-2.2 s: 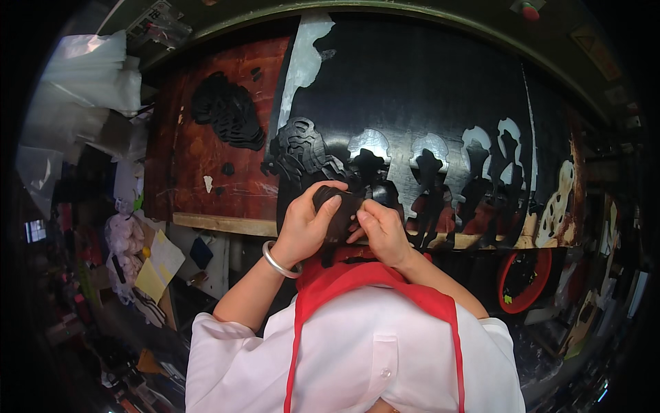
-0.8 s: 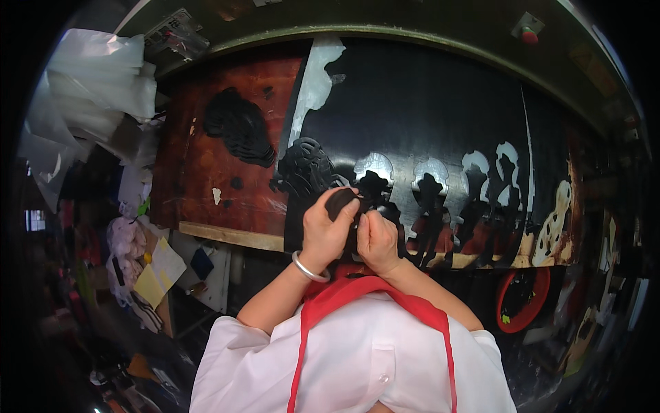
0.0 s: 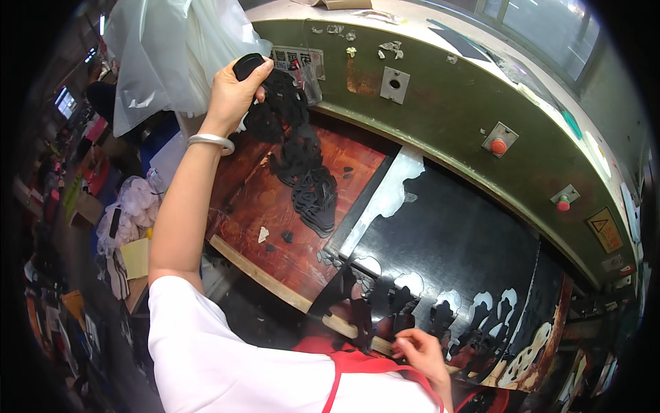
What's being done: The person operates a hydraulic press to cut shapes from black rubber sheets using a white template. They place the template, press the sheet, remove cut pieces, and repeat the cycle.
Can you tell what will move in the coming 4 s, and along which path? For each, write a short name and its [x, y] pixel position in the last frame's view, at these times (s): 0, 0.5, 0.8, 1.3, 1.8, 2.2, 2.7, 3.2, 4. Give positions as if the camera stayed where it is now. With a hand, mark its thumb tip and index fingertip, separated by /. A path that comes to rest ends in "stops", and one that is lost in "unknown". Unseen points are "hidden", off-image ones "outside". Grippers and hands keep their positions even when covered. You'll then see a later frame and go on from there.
white sole-shaped cutting template: [527, 357] [527, 357] [527, 357] [527, 357] [530, 349] [526, 361] [532, 325] [425, 215] [433, 189]
black rubber sheet with cut-outs: [443, 258] [443, 258] [443, 258] [456, 269] [446, 270] [446, 266] [447, 254] [451, 249] [457, 216]
bunch of black rubber cut pieces: [276, 114] [310, 186] stops
red-brown wooden sliding press table: [387, 243] [387, 243] [387, 243] [387, 243] [387, 243] [387, 243] [387, 243] [387, 243] [411, 242]
left hand: [272, 61]/[272, 64] [327, 213]/[338, 200] [369, 254]/[377, 235] [362, 249]/[373, 231] [362, 246]/[375, 227] [375, 252]/[385, 232] [384, 254]/[391, 233] [385, 253]/[389, 229] [373, 210]/[363, 208]
right hand: [399, 340]/[397, 338] [443, 342]/[439, 340] [492, 357]/[492, 357] [498, 355]/[503, 354] [501, 370]/[526, 365] [525, 380]/[521, 361] [526, 351]/[522, 326] [404, 250]/[434, 225] [552, 199]/[575, 215]

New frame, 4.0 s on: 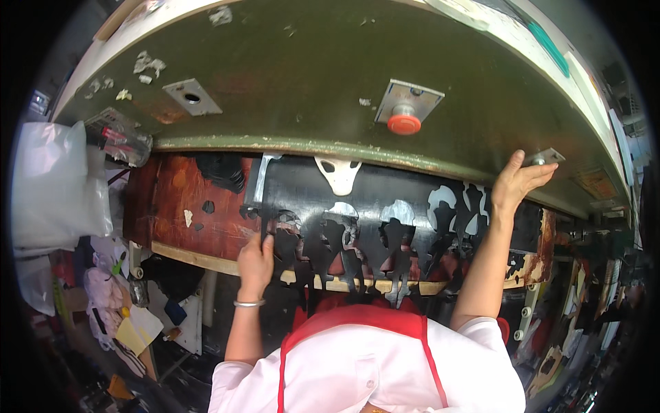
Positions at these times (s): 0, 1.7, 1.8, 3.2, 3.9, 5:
white sole-shaped cutting template: [338, 168] [399, 238] [409, 240] [380, 198] [379, 229] [382, 184]
black rubber sheet with cut-outs: [371, 212] [364, 276] [364, 276] [384, 238] [385, 257] [368, 235]
red-brown wooden sliding press table: [345, 217] [323, 257] [323, 257] [362, 237] [364, 259] [349, 232]
left hand: [269, 233]/[260, 232] [290, 278]/[285, 258] [289, 277]/[285, 257] [283, 215]/[284, 193] [377, 215]/[366, 189] [256, 263]/[255, 257]
right hand: [519, 152]/[555, 168] [379, 305]/[420, 261] [385, 306]/[426, 265] [488, 274]/[476, 285] [420, 283]/[441, 266] [383, 224]/[433, 193]

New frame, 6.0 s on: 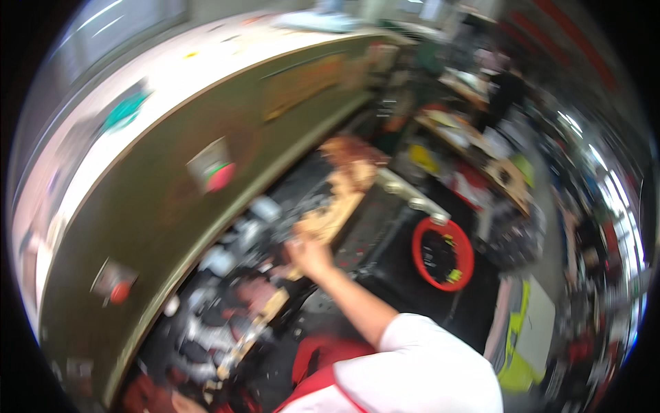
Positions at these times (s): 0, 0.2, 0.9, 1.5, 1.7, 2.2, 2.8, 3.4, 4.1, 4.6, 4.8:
white sole-shaped cutting template: [171, 305] [171, 305] [213, 332] [385, 264] [380, 263] [257, 305] [210, 281] [210, 281] [210, 281] [248, 291] [264, 301]
black rubber sheet with cut-outs: [222, 299] [230, 299] [258, 317] [258, 317] [258, 317] [258, 317] [236, 322] [220, 324] [220, 306] [252, 331] [264, 335]
red-brown wooden sliding press table: [247, 274] [267, 261] [258, 334] [258, 334] [258, 334] [258, 334] [245, 328] [242, 325] [249, 267] [265, 325] [265, 325]
left hand: [176, 394]/[175, 391] [185, 403]/[189, 403] [210, 392]/[193, 382] [216, 394]/[198, 384] unknown
right hand: [291, 243]/[298, 238] [300, 252]/[304, 249] [239, 368]/[226, 329] [423, 258]/[392, 248] [413, 257]/[385, 245] [283, 326]/[287, 285] [239, 270]/[250, 241] [208, 198]/[246, 159] [299, 249]/[304, 251] [249, 335]/[247, 287] [268, 343]/[267, 295]

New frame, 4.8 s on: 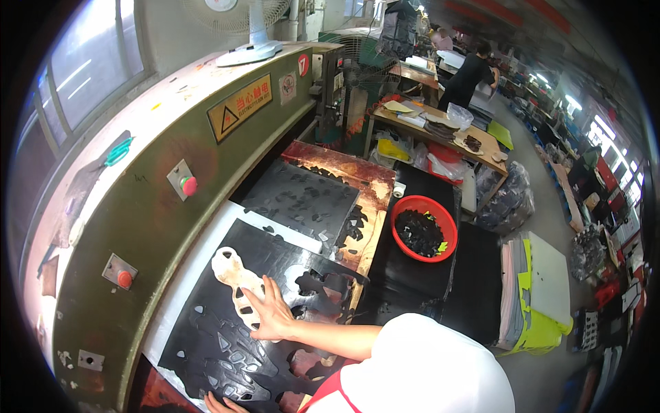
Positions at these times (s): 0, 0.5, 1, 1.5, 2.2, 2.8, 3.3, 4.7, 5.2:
white sole-shaped cutting template: [240, 285] [335, 208] [363, 214] [369, 223] stops
black rubber sheet with cut-outs: [253, 325] [275, 333] [275, 333] [275, 333] [275, 333] [276, 337] [271, 344] [293, 347] [293, 347]
bunch of black rubber cut pieces: hidden [294, 273] [271, 302] [266, 336] [256, 363] [141, 334] [181, 348] [287, 398] [282, 402]
left hand: [221, 396]/[206, 391] [239, 390]/[226, 384] [292, 313]/[294, 310] [232, 310]/[245, 309] [295, 382]/[289, 374] [79, 316]/[84, 314] [137, 350]/[143, 345] outside outside/[259, 410]
right hand: [256, 330]/[246, 283] [338, 230]/[349, 191] [368, 243]/[366, 223] [289, 321]/[299, 322] [300, 364]/[269, 349] [301, 358]/[284, 332] [288, 360]/[282, 343] [310, 403]/[284, 385] [306, 403]/[306, 392]

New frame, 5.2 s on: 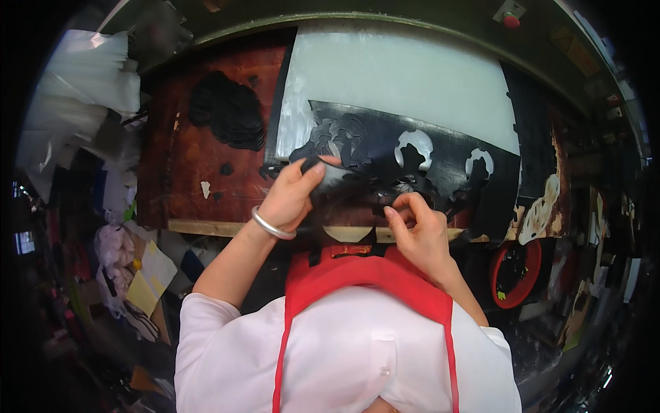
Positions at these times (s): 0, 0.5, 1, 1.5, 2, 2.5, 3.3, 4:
black rubber sheet with cut-outs: [402, 170] [402, 170] [402, 170] [402, 170] [402, 170] [402, 170] [414, 200] [422, 293]
bunch of black rubber cut pieces: [351, 186] [360, 196] [346, 183] [231, 75] [123, 47] [150, 50] hidden hidden
left hand: [325, 166]/[340, 163] [363, 189]/[370, 179] [353, 166]/[362, 158] [158, 27]/[181, 19] unknown
right hand: [382, 211]/[392, 207] [369, 192]/[371, 210] [357, 205]/[362, 222] [374, 231]/[385, 241] [386, 243]/[393, 231] [434, 207]/[435, 205] [502, 211]/[506, 214] [441, 370]/[433, 371]

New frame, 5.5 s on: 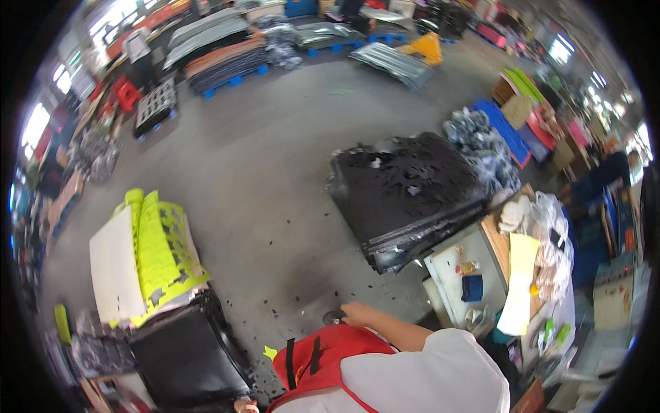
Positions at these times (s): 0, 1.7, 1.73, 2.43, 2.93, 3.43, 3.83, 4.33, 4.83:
uncut black rubber sheet: [186, 356] [185, 372] [187, 373] [254, 385] outside outside stops
left hand: [250, 396]/[251, 397] [171, 396]/[164, 390] [170, 401]/[161, 393] outside unknown
right hand: [343, 321]/[343, 312] [258, 351]/[259, 345] [253, 352]/[252, 345] [219, 393]/[225, 390] outside unknown

